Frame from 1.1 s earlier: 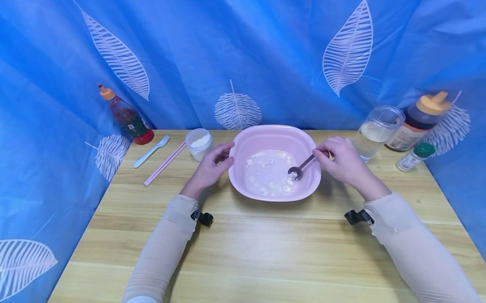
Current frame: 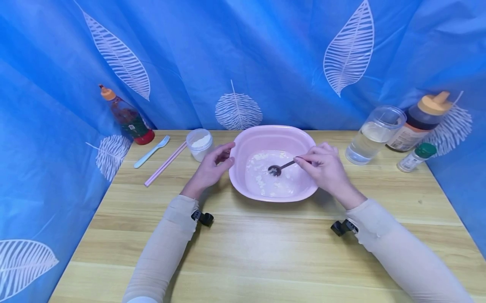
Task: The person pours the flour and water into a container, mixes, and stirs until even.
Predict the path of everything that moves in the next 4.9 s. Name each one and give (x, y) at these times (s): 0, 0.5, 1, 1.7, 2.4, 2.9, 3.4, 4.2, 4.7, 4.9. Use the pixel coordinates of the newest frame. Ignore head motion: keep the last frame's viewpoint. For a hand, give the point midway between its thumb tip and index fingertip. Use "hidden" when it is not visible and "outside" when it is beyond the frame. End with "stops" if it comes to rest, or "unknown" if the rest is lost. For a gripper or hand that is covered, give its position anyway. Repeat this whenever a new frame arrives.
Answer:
small dark metal spoon: (285, 166) (293, 169) (277, 175) (286, 157) (277, 180) (287, 162) (276, 164) (296, 161) (271, 168) (268, 181)
right hand: (298, 161) (309, 165) (292, 171) (297, 157) (294, 176) (301, 161) (289, 165) (310, 162) (285, 169) (284, 179)

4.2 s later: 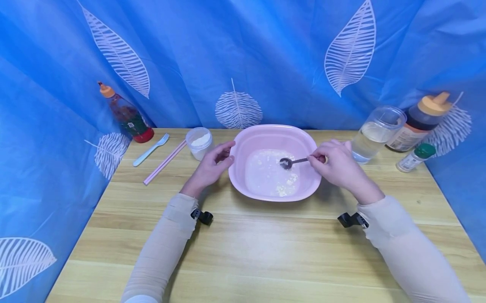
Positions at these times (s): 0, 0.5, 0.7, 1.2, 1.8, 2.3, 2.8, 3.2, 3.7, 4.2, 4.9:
small dark metal spoon: (296, 161) (271, 168) (268, 180) (268, 179) (283, 157) (264, 170) (280, 176) (279, 161) (277, 184) (269, 180) (286, 164)
right hand: (311, 161) (286, 168) (284, 178) (283, 178) (294, 159) (279, 172) (298, 173) (294, 164) (295, 182) (286, 179) (300, 166)

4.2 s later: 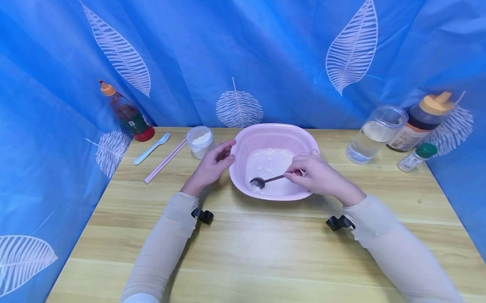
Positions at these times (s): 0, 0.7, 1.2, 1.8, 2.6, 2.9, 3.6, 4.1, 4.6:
small dark metal spoon: (270, 179) (287, 163) (270, 179) (289, 172) (279, 158) (288, 152) (275, 179) (266, 176) (282, 155)
right hand: (287, 178) (301, 165) (288, 179) (305, 169) (293, 158) (298, 154) (293, 179) (283, 176) (293, 158)

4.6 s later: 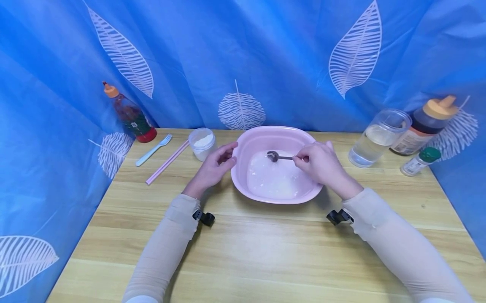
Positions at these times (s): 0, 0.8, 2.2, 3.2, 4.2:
small dark metal spoon: (284, 157) (275, 176) (281, 184) (285, 181) (307, 163)
right hand: (295, 161) (292, 175) (298, 179) (301, 178) (319, 163)

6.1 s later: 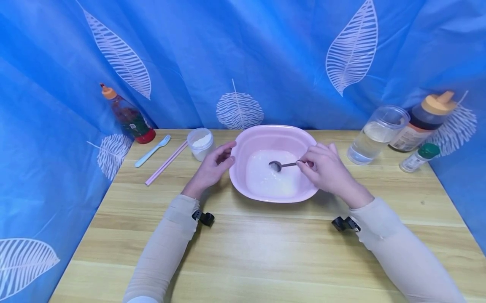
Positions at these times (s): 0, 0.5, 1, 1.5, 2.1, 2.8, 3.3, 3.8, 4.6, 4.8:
small dark metal spoon: (286, 165) (273, 183) (282, 159) (270, 174) (271, 167) (291, 154) (290, 161) (299, 163) (294, 165) (293, 167)
right hand: (300, 165) (288, 179) (292, 161) (284, 174) (284, 167) (302, 155) (304, 158) (313, 155) (310, 156) (307, 158)

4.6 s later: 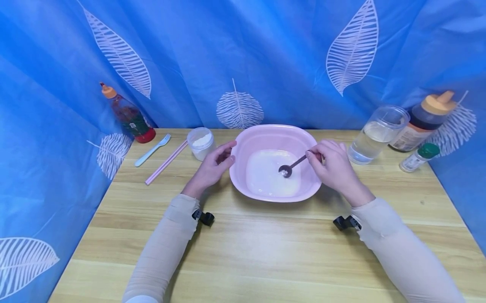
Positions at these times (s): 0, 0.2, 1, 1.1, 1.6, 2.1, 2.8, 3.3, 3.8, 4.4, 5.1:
small dark metal spoon: (295, 164) (294, 166) (295, 155) (299, 152) (303, 159) (303, 164) (303, 164) (290, 161) (295, 167) (292, 161) (288, 164)

